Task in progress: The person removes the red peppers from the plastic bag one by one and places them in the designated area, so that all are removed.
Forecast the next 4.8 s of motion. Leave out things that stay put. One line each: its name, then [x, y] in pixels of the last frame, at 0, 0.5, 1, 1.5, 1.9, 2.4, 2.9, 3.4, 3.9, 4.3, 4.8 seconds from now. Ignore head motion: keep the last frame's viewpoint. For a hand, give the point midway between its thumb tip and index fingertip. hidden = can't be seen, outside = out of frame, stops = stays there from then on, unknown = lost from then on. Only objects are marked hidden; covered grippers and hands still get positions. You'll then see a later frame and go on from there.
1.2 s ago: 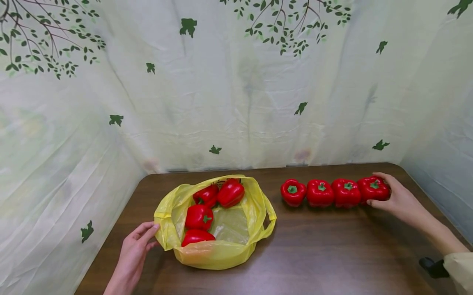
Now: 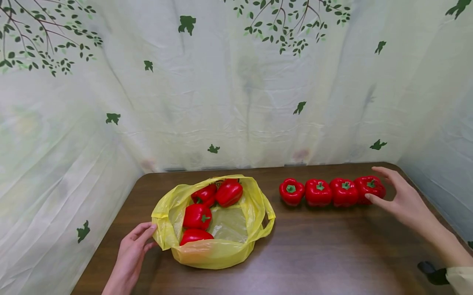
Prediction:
red bell pepper: [229, 193] [229, 193] [229, 193] [229, 193] [229, 193] [229, 193] [228, 192] [226, 198] [224, 205] [224, 207] [227, 207]
right hand: [361, 183] [341, 186] [311, 188] [281, 192] [260, 193] [235, 193] [224, 190] [223, 193] [221, 202] [222, 205] [226, 205]

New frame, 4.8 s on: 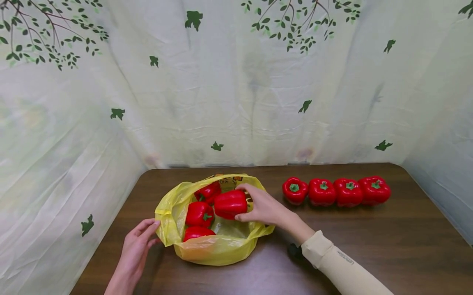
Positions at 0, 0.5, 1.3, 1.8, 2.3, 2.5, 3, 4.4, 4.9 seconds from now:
red bell pepper: [231, 205] [242, 207] [272, 211] [290, 213] [297, 216] [298, 214] stops
right hand: [229, 202] [238, 205] [264, 211] [283, 211] [290, 215] [292, 213] [294, 210] [257, 212] [230, 213]

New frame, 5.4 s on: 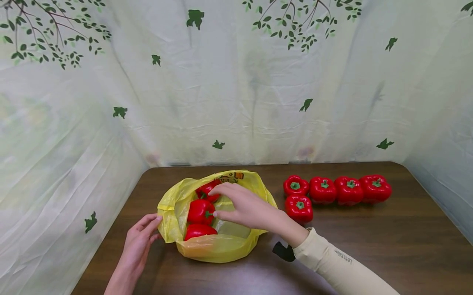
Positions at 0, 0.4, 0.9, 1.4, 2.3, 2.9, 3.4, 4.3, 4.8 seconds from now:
red bell pepper: [201, 212] [201, 212] [199, 211] [199, 211] [207, 213] [216, 212] [224, 212] [245, 214] [261, 212]
right hand: [205, 204] [195, 202] [191, 209] [193, 210] [203, 212] [211, 213] [216, 213] [237, 214] [254, 213]

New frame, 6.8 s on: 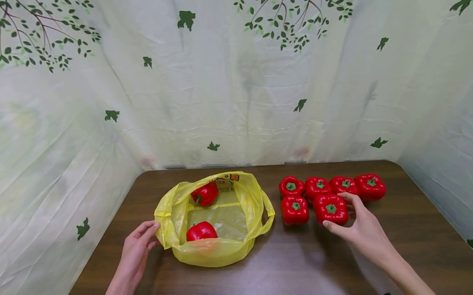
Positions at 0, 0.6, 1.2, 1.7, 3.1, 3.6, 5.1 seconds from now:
right hand: [324, 206] [319, 209] [318, 206] [312, 200] [219, 224] [202, 225] [195, 224]

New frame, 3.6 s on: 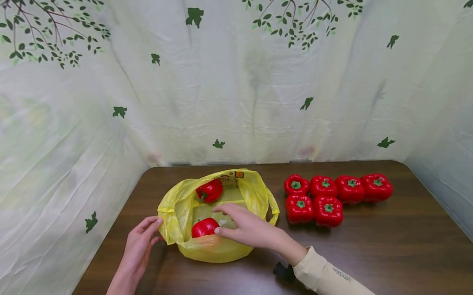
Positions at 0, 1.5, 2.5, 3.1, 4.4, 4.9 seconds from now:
red bell pepper: [205, 229] [208, 224] [218, 218] [240, 222] [314, 213] [347, 209]
right hand: [207, 221] [200, 220] [210, 218] [233, 221] [310, 215] [343, 213]

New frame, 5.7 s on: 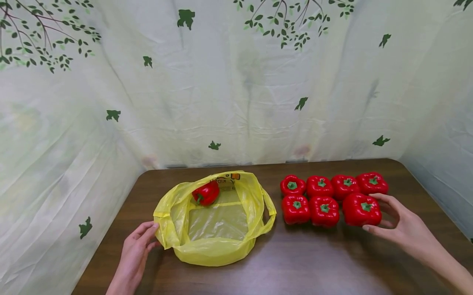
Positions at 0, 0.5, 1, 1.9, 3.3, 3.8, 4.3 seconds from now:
right hand: [359, 211] [353, 213] [353, 210] [336, 203] [247, 216] [224, 209] [202, 198]

